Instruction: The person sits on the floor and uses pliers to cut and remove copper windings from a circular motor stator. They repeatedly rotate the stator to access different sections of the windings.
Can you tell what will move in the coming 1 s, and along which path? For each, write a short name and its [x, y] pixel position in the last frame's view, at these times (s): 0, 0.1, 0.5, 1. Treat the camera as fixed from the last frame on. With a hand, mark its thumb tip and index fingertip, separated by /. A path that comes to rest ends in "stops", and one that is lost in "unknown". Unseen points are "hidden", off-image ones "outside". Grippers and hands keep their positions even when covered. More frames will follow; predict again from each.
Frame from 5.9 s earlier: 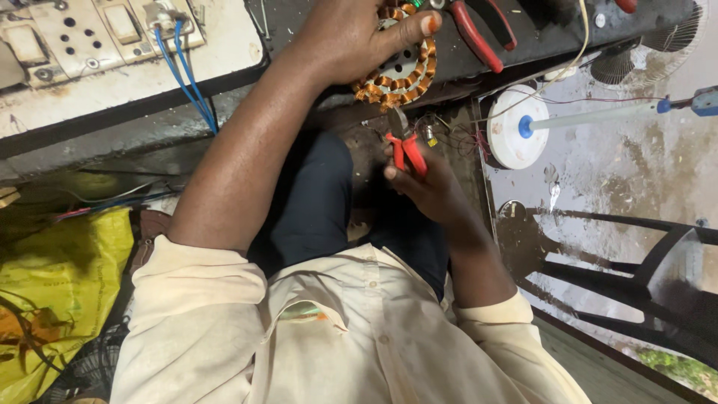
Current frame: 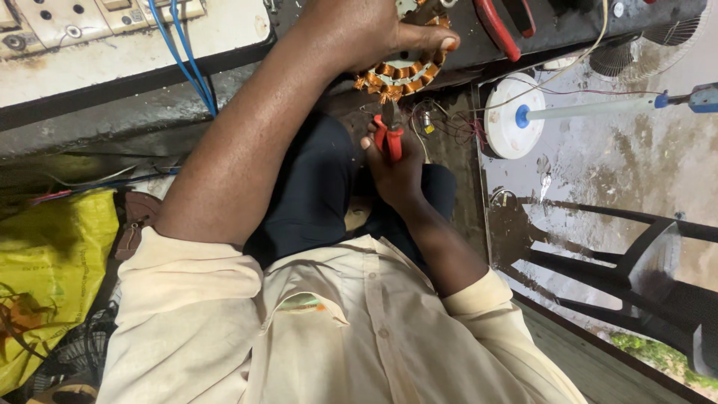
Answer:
copper-wound motor stator: [399, 52] [399, 50] [398, 44] [392, 38]
right hand: [367, 142]/[374, 133] [368, 137]/[375, 133] [366, 127]/[376, 119] [371, 140]/[373, 123]

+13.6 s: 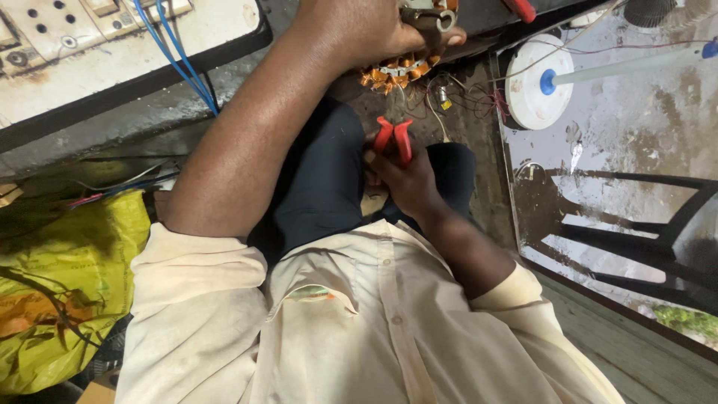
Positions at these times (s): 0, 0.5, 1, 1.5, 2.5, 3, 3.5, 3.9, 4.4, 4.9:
copper-wound motor stator: [397, 47] [398, 35] [399, 29] [399, 24] [402, 14] [405, 13] [401, 21] [402, 28] [393, 17] [392, 11]
small red-handled cutting pliers: [394, 127] [396, 109] [397, 123] [414, 166] [410, 119] [417, 112] [416, 119] [413, 125] [401, 147] [423, 144]
left hand: [449, 44]/[418, 7] [438, 7]/[430, 6] unknown
right hand: [370, 156]/[369, 145] [375, 120]/[385, 121] [391, 142]/[387, 142] [410, 182]/[400, 176] [413, 143]/[393, 127] [424, 135]/[402, 117] [431, 141]/[415, 131] [439, 137]/[396, 135] [409, 161]/[391, 148] [422, 170]/[415, 147]

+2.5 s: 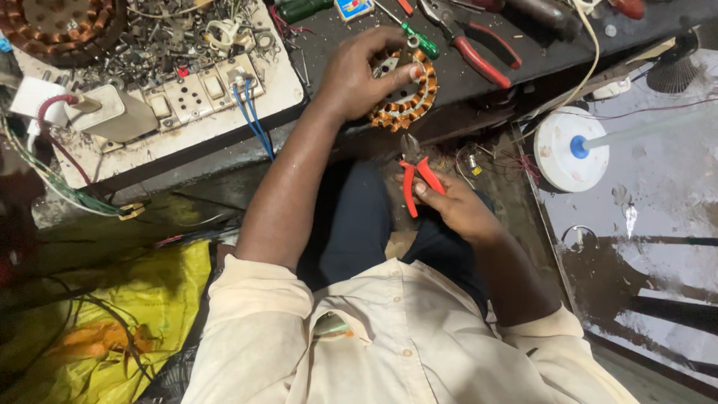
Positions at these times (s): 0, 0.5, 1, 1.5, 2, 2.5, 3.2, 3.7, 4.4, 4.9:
copper-wound motor stator: [398, 90] [401, 88] [399, 92] [401, 97] [394, 89] [393, 85] [405, 75] [405, 63] stops
small red-handled cutting pliers: [416, 168] [420, 162] [422, 169] [418, 173] [415, 194] [437, 192] [426, 198] [421, 187] [413, 197] [414, 203]
left hand: [420, 70]/[402, 39] [418, 74]/[402, 40] [412, 87]/[403, 47] [411, 91]/[403, 53] [406, 85]/[387, 41] [410, 81]/[383, 21] [421, 96]/[386, 17] [318, 8]/outside [404, 70]/[382, 53] [440, 64]/[421, 53]
right hand: [418, 187]/[404, 176] [426, 180]/[409, 167] [434, 186]/[423, 178] [440, 182]/[405, 182] [421, 206]/[407, 196] [436, 215]/[431, 195] [430, 219]/[425, 200] [427, 211]/[418, 195] [418, 217]/[409, 200] [420, 221]/[411, 205]

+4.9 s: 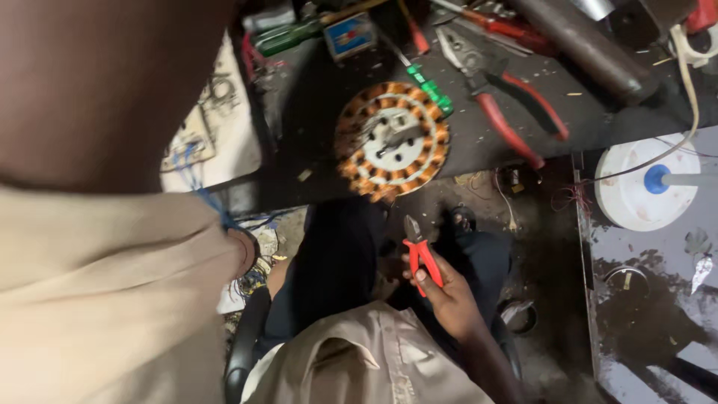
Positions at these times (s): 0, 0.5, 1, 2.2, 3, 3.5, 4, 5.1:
copper-wound motor stator: [393, 140] [393, 140] [393, 140] [393, 140] [393, 140] [393, 140] [393, 140] [426, 134]
small red-handled cutting pliers: [418, 249] [443, 251] [436, 222] [424, 189] [402, 233] [447, 253] [445, 242] [462, 233]
left hand: [443, 132]/[425, 110] [451, 112]/[433, 98] [451, 72]/[436, 62] unknown
right hand: [420, 274]/[416, 249] [442, 279]/[438, 246] [436, 260]/[421, 222] [426, 232]/[412, 178] [408, 270]/[397, 224] [447, 278]/[434, 246] [456, 271]/[441, 247] [462, 260]/[455, 243]

